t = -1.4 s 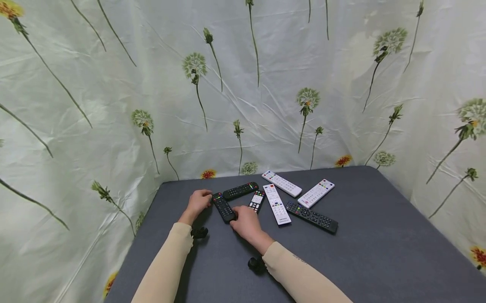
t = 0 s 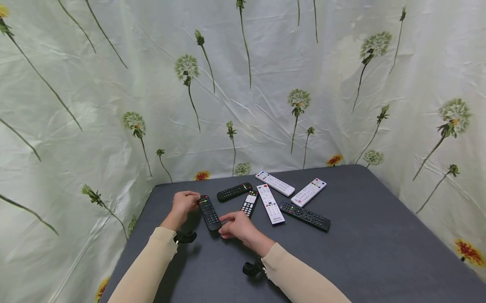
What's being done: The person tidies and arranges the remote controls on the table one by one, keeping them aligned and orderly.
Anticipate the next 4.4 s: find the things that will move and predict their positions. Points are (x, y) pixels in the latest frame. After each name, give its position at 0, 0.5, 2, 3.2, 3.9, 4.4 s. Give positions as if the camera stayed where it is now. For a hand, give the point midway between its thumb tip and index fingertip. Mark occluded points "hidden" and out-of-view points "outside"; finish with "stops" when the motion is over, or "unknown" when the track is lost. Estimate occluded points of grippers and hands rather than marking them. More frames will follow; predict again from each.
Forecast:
black remote with rounded end: (210, 213) (199, 222) (187, 252) stops
left hand: (196, 197) (188, 204) (181, 230) (180, 231) (192, 200) (210, 188)
right hand: (215, 228) (207, 234) (187, 265) (185, 263) (216, 211) (243, 182)

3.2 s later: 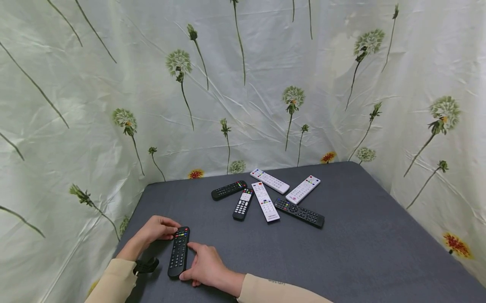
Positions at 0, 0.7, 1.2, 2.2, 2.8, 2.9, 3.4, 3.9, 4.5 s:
black remote with green and red buttons: (229, 190) (229, 190) (229, 190) (228, 187) (231, 184) (231, 185) (231, 192) (222, 206) (206, 213)
left hand: (174, 231) (186, 199) (205, 187) (214, 194) (220, 192) (222, 192) (221, 188) (214, 189) (196, 198)
right hand: (179, 263) (211, 210) (237, 181) (240, 176) (238, 175) (238, 175) (235, 181) (224, 193) (208, 216)

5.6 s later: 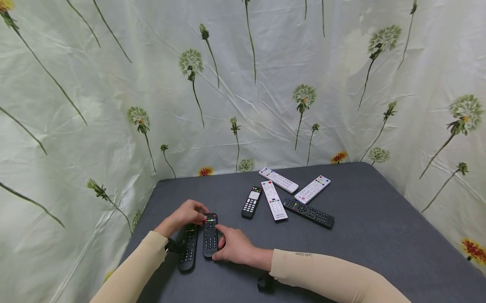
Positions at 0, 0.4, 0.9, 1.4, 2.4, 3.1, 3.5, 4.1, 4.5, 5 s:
black remote with green and red buttons: (210, 235) (209, 240) (209, 244) stops
left hand: (204, 217) (204, 219) (205, 222) (204, 223) (222, 192) (247, 182) (248, 187) (246, 187) (244, 187) (240, 184)
right hand: (211, 243) (209, 250) (207, 254) (208, 255) (223, 232) (250, 212) (248, 214) stops

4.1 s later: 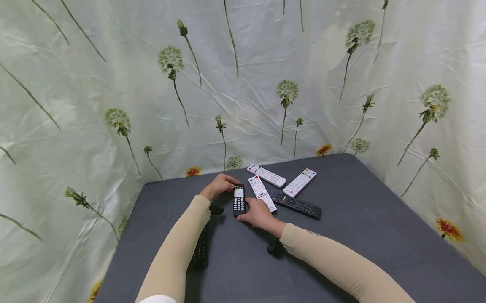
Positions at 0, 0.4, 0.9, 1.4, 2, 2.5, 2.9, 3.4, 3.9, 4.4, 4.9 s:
black remote with white buttons: (239, 200) (238, 200) (235, 198) (230, 200) (226, 212) (223, 225) (220, 233) (220, 238) (219, 239) stops
left hand: (235, 185) (233, 185) (228, 182) (220, 184) (216, 193) (213, 205) (212, 213) (212, 218) (211, 217) (215, 203) (227, 181)
right hand: (238, 211) (238, 211) (236, 208) (232, 211) (230, 224) (226, 237) (223, 245) (221, 248) (221, 250) (222, 242) (240, 214)

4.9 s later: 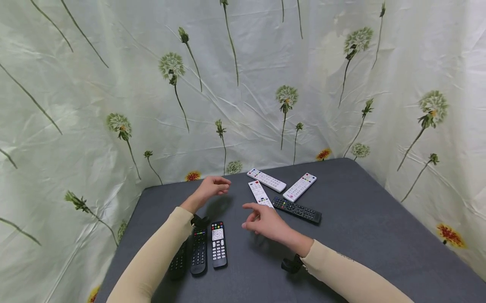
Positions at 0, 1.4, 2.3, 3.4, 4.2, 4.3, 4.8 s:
white remote with red power button: (262, 198) (263, 202) (262, 203) (256, 202) (251, 207) (249, 209) (244, 224)
left hand: (227, 185) (249, 186) (249, 188) (245, 185) (239, 189) (238, 191) (233, 202)
right hand: (240, 218) (269, 212) (266, 217) (263, 216) (258, 223) (257, 226) (251, 241)

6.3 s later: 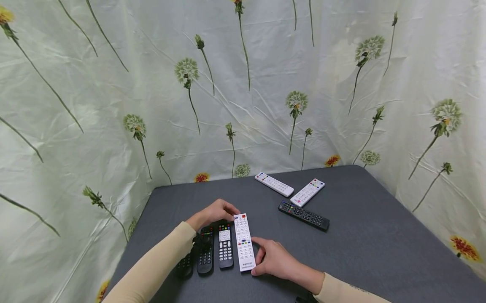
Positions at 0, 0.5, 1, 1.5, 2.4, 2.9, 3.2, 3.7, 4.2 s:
left hand: (235, 219) (236, 219) (235, 215) (240, 189) (251, 170) (251, 169) (252, 170) (254, 169) (252, 173)
right hand: (249, 258) (249, 259) (250, 256) (261, 224) (284, 184) (289, 191) (287, 197) (286, 195) (287, 191)

